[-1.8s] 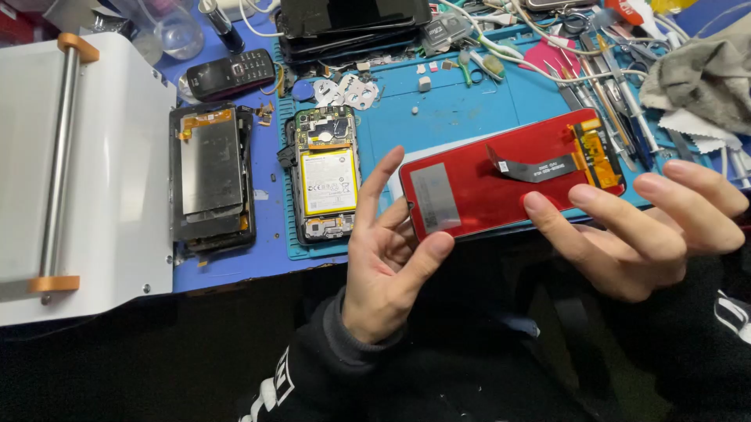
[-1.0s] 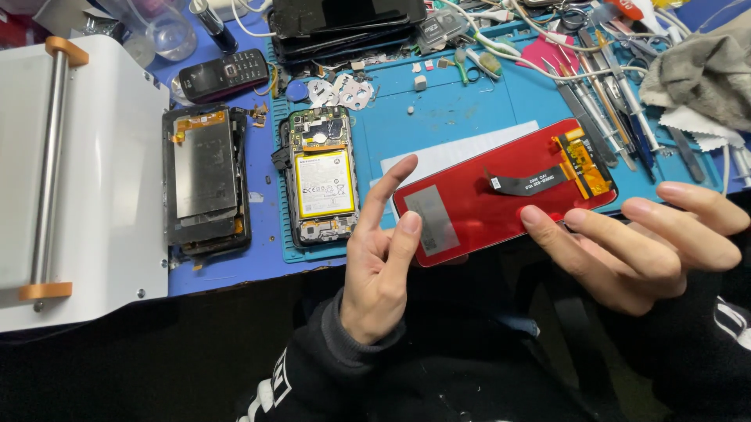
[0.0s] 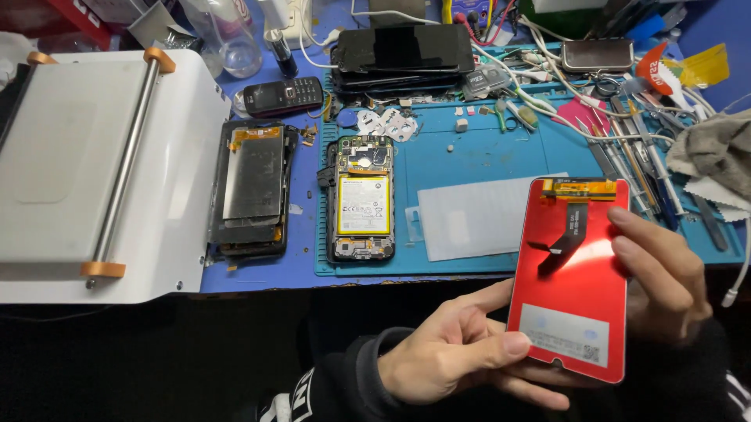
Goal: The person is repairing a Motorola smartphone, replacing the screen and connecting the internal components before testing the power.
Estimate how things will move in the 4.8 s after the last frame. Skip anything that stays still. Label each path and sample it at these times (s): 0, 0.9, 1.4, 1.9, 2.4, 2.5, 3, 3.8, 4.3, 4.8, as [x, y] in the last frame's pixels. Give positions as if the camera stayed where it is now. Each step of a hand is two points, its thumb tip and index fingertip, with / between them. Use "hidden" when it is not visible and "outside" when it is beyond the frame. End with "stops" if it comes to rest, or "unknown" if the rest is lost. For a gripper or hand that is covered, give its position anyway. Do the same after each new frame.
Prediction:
replacement screen with red backing: [571, 279] [602, 209] [604, 183] [623, 170] [628, 178] [628, 177] [628, 171] [600, 191] [562, 167] [546, 174]
phone chassis with yellow-edged battery: [363, 198] [363, 198] [363, 198] [369, 172] [368, 177] [369, 175] [427, 134] [420, 159] [407, 155] [409, 157]
left hand: [518, 335]/[557, 278] [479, 359]/[499, 326] [398, 208]/[343, 156] [398, 201]/[344, 145] [394, 205]/[343, 162] [396, 204]/[344, 161] [440, 178]/[388, 103] [383, 170]/[421, 142] [398, 183]/[389, 143] [411, 190]/[383, 146]
right hand: [583, 263]/[627, 241] [636, 236]/[627, 164] [620, 190]/[618, 134] [625, 187]/[621, 131] [622, 200]/[619, 135] [622, 200]/[621, 134] [623, 191]/[633, 136] [621, 206]/[617, 164] [537, 218]/[565, 143] [518, 242]/[543, 135]

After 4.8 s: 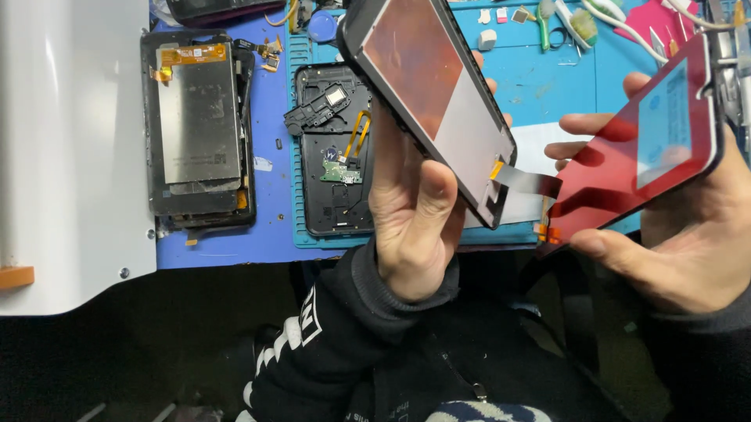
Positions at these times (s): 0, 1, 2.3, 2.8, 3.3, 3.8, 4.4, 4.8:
replacement screen with red backing: [634, 147] [633, 174] [607, 154] [618, 152] [623, 155] [621, 155] [615, 165] [617, 156]
phone chassis with yellow-edged battery: [429, 108] [482, 143] [470, 137] [485, 140] [492, 145] [499, 145] [513, 142] [524, 142]
left hand: [437, 176]/[392, 89] [520, 242]/[415, 138] [524, 257]/[384, 137] [526, 253]/[406, 137] [525, 256]/[422, 152] [537, 260]/[416, 137] [523, 230]/[411, 105] [524, 233]/[416, 101]
right hand: [570, 236]/[643, 81] [591, 253]/[639, 102] [599, 239]/[609, 92] [603, 210]/[608, 72] [584, 213]/[617, 55] [575, 231]/[625, 62] [575, 246]/[619, 64] [578, 236]/[614, 61]

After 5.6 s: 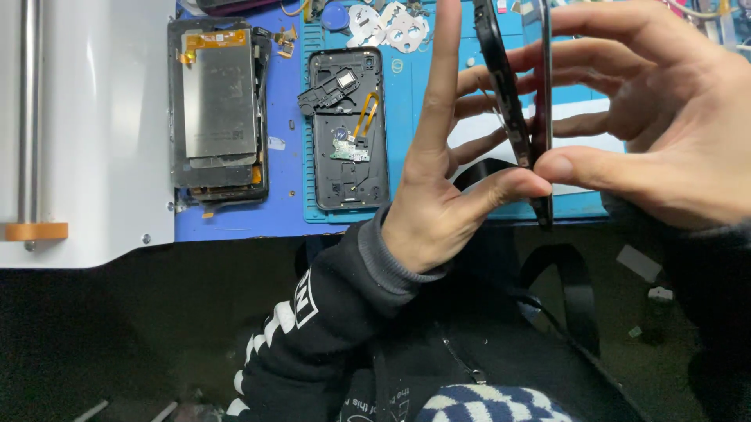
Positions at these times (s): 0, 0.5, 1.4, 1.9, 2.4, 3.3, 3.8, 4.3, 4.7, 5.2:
replacement screen with red backing: [544, 105] [515, 98] [519, 93] [483, 80] [502, 96] [486, 94] [488, 94] [491, 86] [491, 118] [472, 100]
phone chassis with yellow-edged battery: [510, 105] [507, 101] [509, 93] [475, 80] [492, 96] [482, 97] [485, 97] [487, 90] [488, 120] [470, 104]
left hand: [533, 209]/[427, 66] [541, 202]/[448, 40] [542, 183]/[451, 36] [536, 192]/[452, 28] [536, 201]/[464, 54] [424, 97]/[498, 67] [433, 115]/[498, 74] [438, 104]/[487, 66] [440, 131]/[500, 78] [412, 100]/[475, 74]
right hand: [541, 164]/[544, 21] [538, 171]/[521, 42] [535, 166]/[521, 48] [519, 176]/[529, 68] [533, 193]/[550, 70] [531, 212]/[555, 92] [499, 214]/[490, 123] [545, 223]/[500, 98] [605, 188]/[586, 25] [543, 185]/[555, 172]

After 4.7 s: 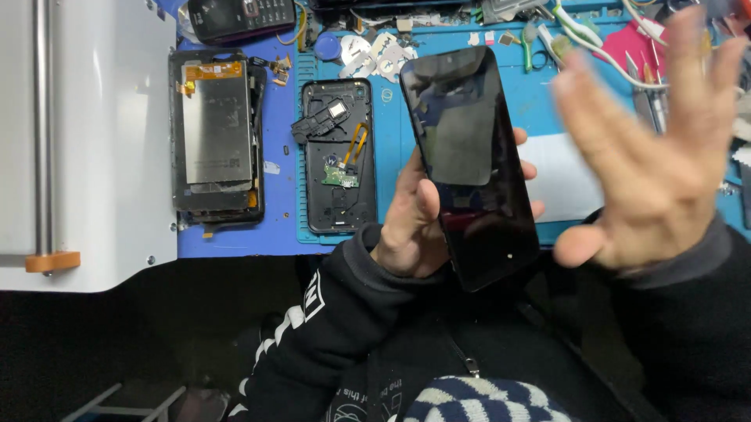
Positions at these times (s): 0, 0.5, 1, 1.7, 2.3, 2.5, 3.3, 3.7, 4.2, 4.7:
replacement screen with red backing: [469, 168] [452, 147] [471, 148] [487, 162] [509, 199] [520, 213] hidden hidden hidden hidden
phone chassis with yellow-edged battery: [467, 170] [451, 157] [469, 153] [489, 176] [509, 207] [520, 223] [532, 128] [526, 170] [515, 169] [502, 174]
white rectangular sheet: [552, 178] [552, 178] [552, 178] [552, 178] [552, 178] [552, 178] [552, 178] [552, 178] [552, 178] [499, 177]
left hand: [415, 188]/[484, 119] [392, 146]/[459, 113] [405, 155]/[464, 113] [436, 200]/[484, 123] [427, 215]/[518, 142] [439, 237]/[523, 142] [484, 244]/[403, 122] [391, 227]/[289, 145] [482, 222]/[478, 99] [410, 224]/[419, 125]
right hand: [574, 257]/[570, 75] [522, 232]/[531, 227] [584, 216]/[609, 196] [541, 373]/[503, 207] [603, 298]/[626, 44] [577, 293]/[583, 60] [618, 157]/[580, 123] [589, 123]/[560, 125] [579, 134]/[564, 118] [611, 224]/[607, 189]

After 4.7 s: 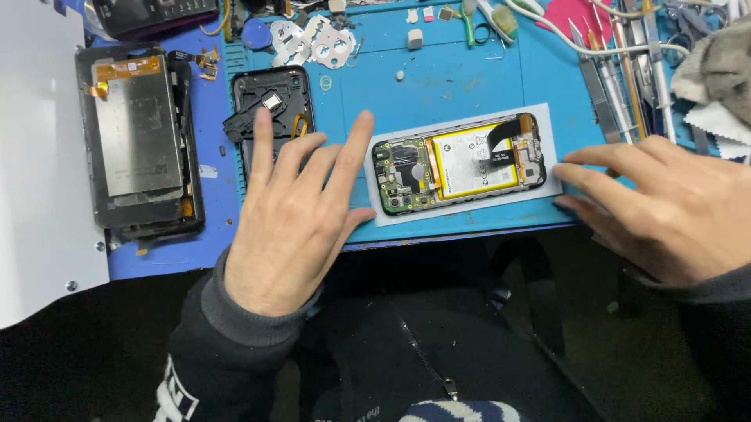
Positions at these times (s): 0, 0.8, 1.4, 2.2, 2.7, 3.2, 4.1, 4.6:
left hand: [372, 222]/[365, 118] [365, 245]/[349, 232] [362, 232]/[362, 206] [400, 196]/[388, 158] [420, 192]/[396, 144] [411, 184]/[397, 146] [415, 183]/[395, 145] [415, 188]/[394, 153]
right hand: [574, 204]/[568, 169] [580, 217]/[555, 191] [557, 208]/[549, 172] [438, 149]/[428, 128] [435, 153]/[414, 130] stops

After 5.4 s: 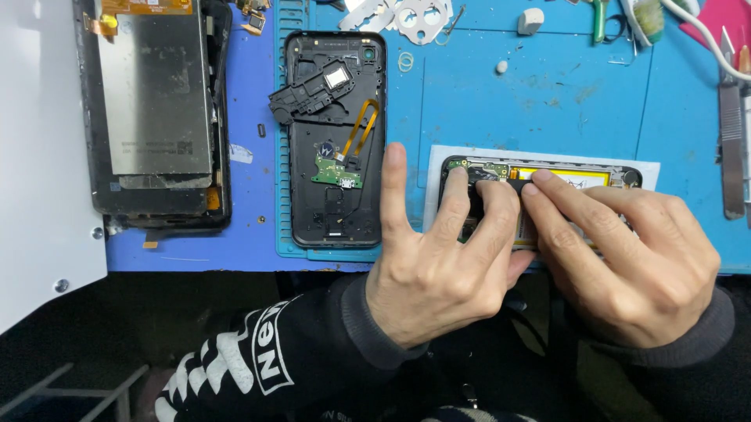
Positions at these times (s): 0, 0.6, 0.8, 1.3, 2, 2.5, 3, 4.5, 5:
left hand: [507, 252]/[489, 193] [520, 272]/[493, 200] [521, 275]/[497, 192] [483, 264]/[479, 221] [484, 268]/[496, 218] [487, 272]/[492, 228] [497, 274]/[500, 223] [491, 273]/[492, 230] [490, 317]/[519, 283]
right hand: [552, 224]/[533, 181] [553, 226]/[534, 187] [551, 234]/[533, 204] [545, 246]/[520, 224] [545, 249]/[523, 226] [549, 253]/[523, 229] [546, 255]/[527, 228] [539, 255]/[534, 231] [573, 208]/[557, 170]

